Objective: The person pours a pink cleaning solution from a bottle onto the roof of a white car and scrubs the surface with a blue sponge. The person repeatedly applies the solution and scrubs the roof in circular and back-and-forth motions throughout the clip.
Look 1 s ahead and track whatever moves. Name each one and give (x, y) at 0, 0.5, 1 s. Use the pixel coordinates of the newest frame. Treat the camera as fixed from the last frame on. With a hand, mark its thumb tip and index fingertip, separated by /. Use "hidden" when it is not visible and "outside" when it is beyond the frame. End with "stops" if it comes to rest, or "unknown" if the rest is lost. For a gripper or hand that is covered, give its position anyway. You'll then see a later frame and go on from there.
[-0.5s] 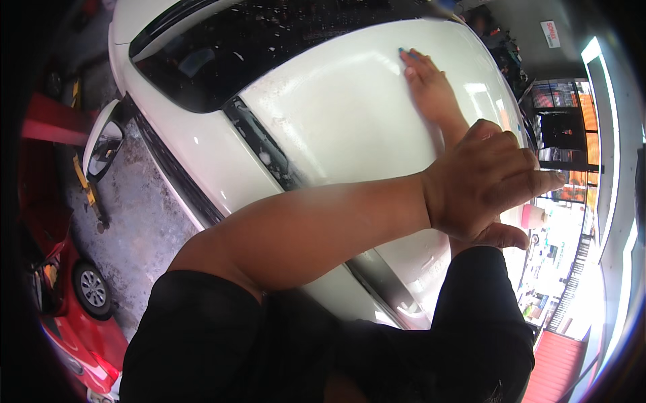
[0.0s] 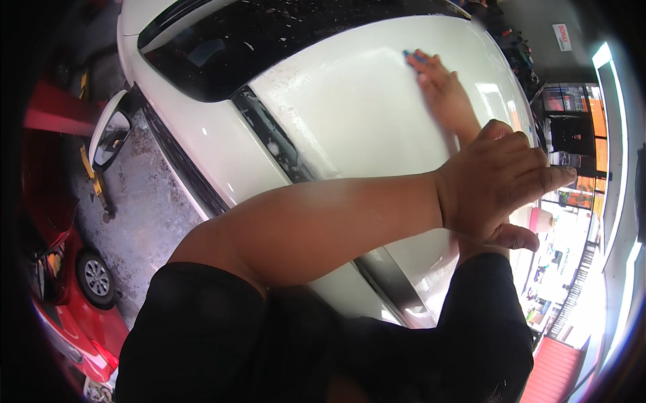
small blue sponge: (412, 56) (391, 65) (377, 75)
right hand: (416, 75)/(405, 58) (413, 79)/(403, 62) (385, 107)/(369, 84)

